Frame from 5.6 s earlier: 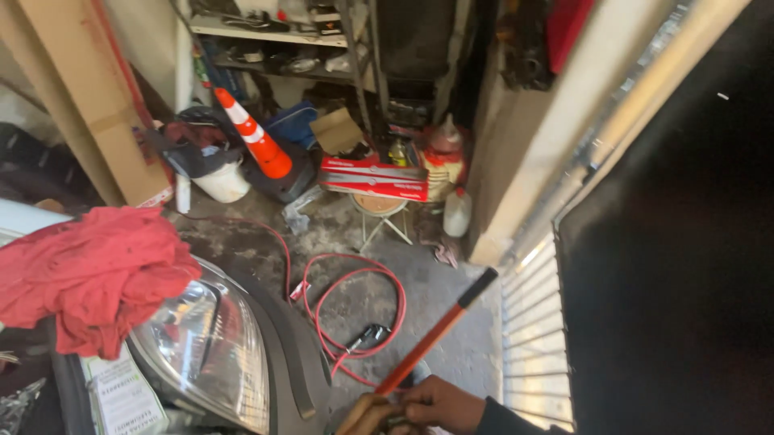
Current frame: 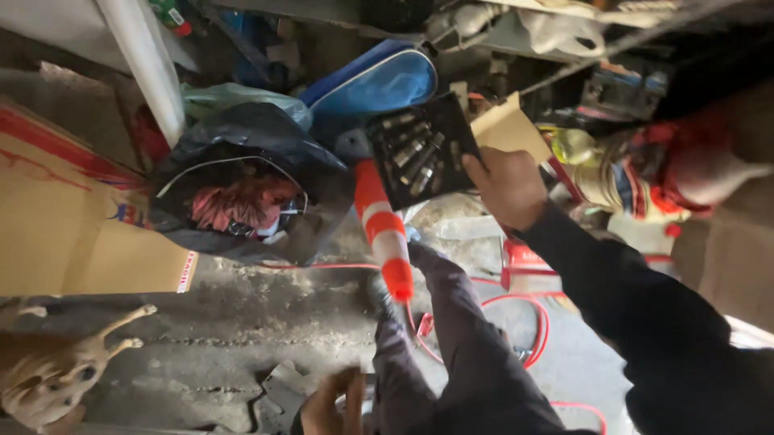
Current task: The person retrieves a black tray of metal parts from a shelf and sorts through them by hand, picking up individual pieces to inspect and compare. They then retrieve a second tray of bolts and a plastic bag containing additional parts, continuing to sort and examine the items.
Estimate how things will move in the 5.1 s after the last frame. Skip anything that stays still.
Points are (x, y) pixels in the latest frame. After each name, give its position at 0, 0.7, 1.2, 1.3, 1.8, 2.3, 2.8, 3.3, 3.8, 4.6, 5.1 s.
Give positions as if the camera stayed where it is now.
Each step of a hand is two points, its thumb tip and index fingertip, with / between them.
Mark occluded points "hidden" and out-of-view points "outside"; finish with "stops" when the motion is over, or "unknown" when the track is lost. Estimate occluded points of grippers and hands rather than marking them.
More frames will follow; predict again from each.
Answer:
black tray of metal parts: (423, 151) outside outside outside outside outside outside outside outside outside outside
left hand: (361, 432)/(352, 408) outside outside outside outside outside outside outside outside outside outside
right hand: (466, 159)/(485, 170) outside outside outside outside outside outside outside outside outside outside

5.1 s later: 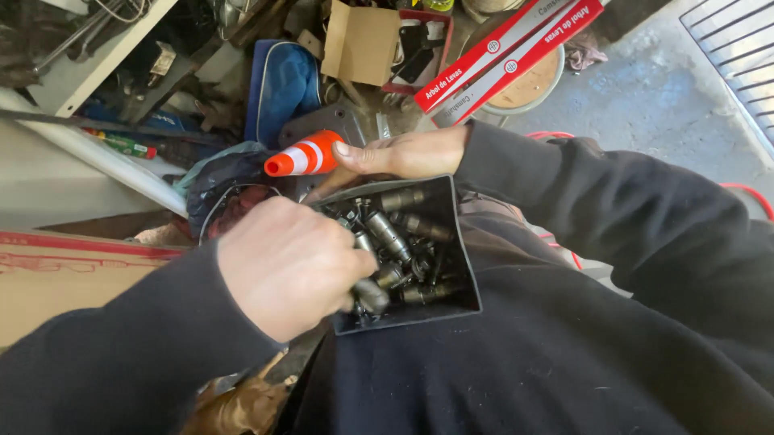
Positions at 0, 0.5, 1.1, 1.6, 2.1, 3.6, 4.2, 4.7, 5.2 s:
black tray of metal parts: (402, 254) (407, 222) (407, 246) (402, 245) (404, 231) (391, 259) (361, 270) (360, 263) (367, 262)
bolt with round silver head: hidden hidden hidden hidden hidden (283, 210) (278, 167) (312, 171) (308, 131)
dark threaded bolt: hidden hidden hidden hidden hidden (236, 204) (247, 177) (256, 154) (223, 169)
dark steel bolt: hidden hidden hidden hidden hidden hidden (209, 190) (226, 198) (198, 217)
left hand: (348, 296)/(342, 278) (430, 286)/(418, 283) (384, 231)/(387, 222) (361, 235)/(353, 210) (405, 270)/(401, 267) (254, 211)/(249, 198) (232, 184)/(226, 154) (255, 185)/(245, 166) (222, 205)/(216, 176)
right hand: (334, 153)/(315, 204) (339, 145)/(317, 192) (343, 142)/(324, 183) (337, 139)/(324, 186) (330, 143)/(313, 194) (348, 190)/(314, 195) (316, 195)/(293, 192) (316, 154)/(292, 171) (314, 148)/(281, 119)

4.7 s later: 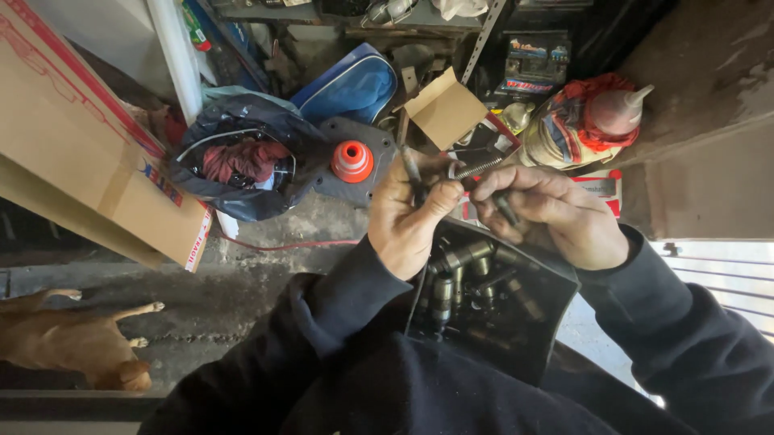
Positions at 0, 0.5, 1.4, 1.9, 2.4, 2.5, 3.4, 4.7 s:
black tray of metal parts: (490, 300) (493, 302) (501, 310) (497, 309) (499, 304) (503, 304) (500, 308) (503, 314)
bolt with round silver head: (503, 208) (524, 180) (541, 205) (539, 205) (548, 188) (551, 181) (513, 207) (520, 218)
dark threaded bolt: (475, 167) (478, 166) (506, 202) (507, 200) (509, 192) (512, 194) (498, 201) (508, 217)
dark steel bolt: (414, 176) (412, 179) (438, 199) (440, 194) (440, 190) (443, 191) hidden hidden
left hand: (455, 186)/(451, 166) (454, 190)/(455, 163) (494, 222)/(479, 204) (495, 213)/(493, 192) (495, 204)/(491, 190) (490, 208)/(493, 186) (480, 214)/(487, 186) (500, 227)/(504, 202)
right hand: (518, 200)/(485, 197) (520, 195)/(506, 157) (534, 221)/(566, 196) (530, 220)/(567, 198) (542, 199)/(569, 180) (550, 194)/(564, 170) (507, 223)/(521, 195) (508, 235)/(531, 207)

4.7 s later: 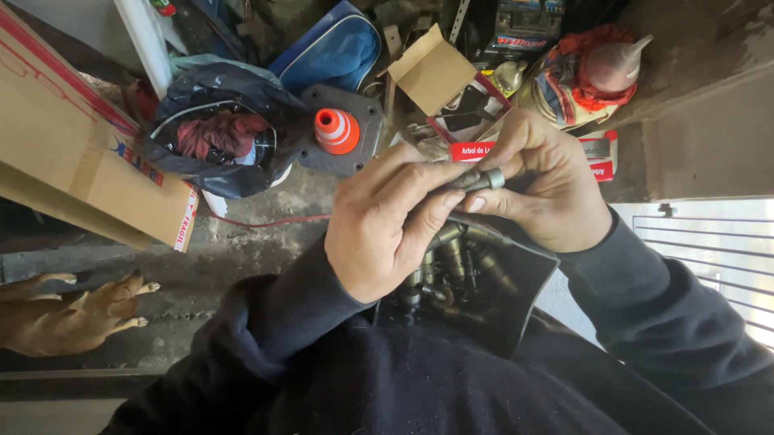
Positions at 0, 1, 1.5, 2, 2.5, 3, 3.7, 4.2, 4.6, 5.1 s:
black tray of metal parts: (466, 285) (467, 283) (463, 281) (462, 281) (462, 282) (464, 279) (463, 290) (460, 318) (461, 338) (450, 378)
bolt with round silver head: (484, 181) (484, 176) (481, 176) (481, 178) (482, 176) (482, 172) (479, 189) (475, 218) (476, 233) (470, 273)
left hand: (455, 192)/(458, 163) (458, 194)/(453, 157) (453, 193)/(452, 162) (452, 195)/(450, 164) (453, 192)/(452, 163) (452, 183)/(450, 163) (461, 205)/(456, 165) (457, 238)/(451, 214) (451, 263)/(455, 228) (440, 306)/(440, 283)
right hand: (471, 201)/(496, 168) (471, 197)/(498, 165) (467, 198)/(490, 166) (469, 201)/(497, 168) (470, 198)/(493, 166) (468, 193)/(493, 163) (472, 209)/(496, 179) (466, 236)/(490, 207) (470, 251)/(492, 220) (462, 293)/(489, 263)

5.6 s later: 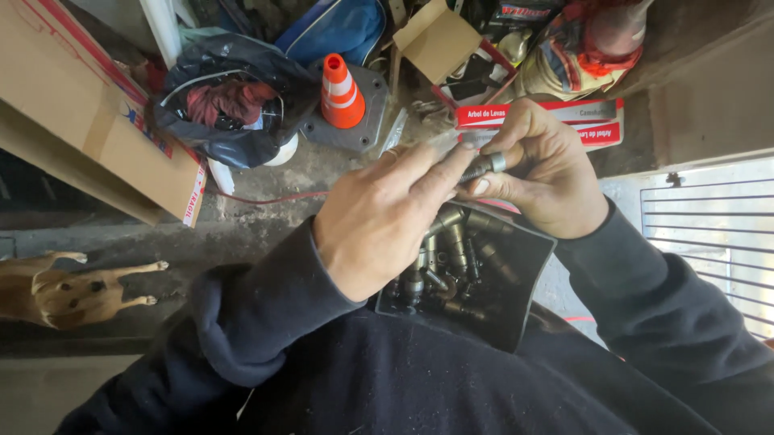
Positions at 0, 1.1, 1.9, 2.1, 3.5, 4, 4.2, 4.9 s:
black tray of metal parts: (466, 274) (457, 268) (461, 269) (461, 267) (456, 264) (458, 268) (459, 269) (469, 253)
bolt with round silver head: (485, 166) (461, 154) (462, 164) (462, 152) (448, 159) (448, 170) (450, 167) (484, 135)
dark threaded bolt: hidden (404, 170) (418, 135) (418, 124) (371, 169) (404, 134) (403, 139) hidden
dark steel bolt: hidden hidden hidden hidden (342, 126) (408, 114) (405, 117) hidden
left hand: (440, 196)/(465, 144) (403, 184)/(398, 155) (449, 184)/(442, 151) (445, 173)/(441, 141) (359, 140)/(388, 152) (428, 157)/(438, 140) (423, 161)/(435, 105) (421, 232)/(423, 193)
right hand: (477, 184)/(504, 151) (472, 161)/(460, 133) (471, 178)/(474, 146) (472, 172)/(468, 155) (470, 154)/(450, 149) (468, 169)/(447, 161) (470, 164)/(447, 159) (513, 127)/(484, 129)

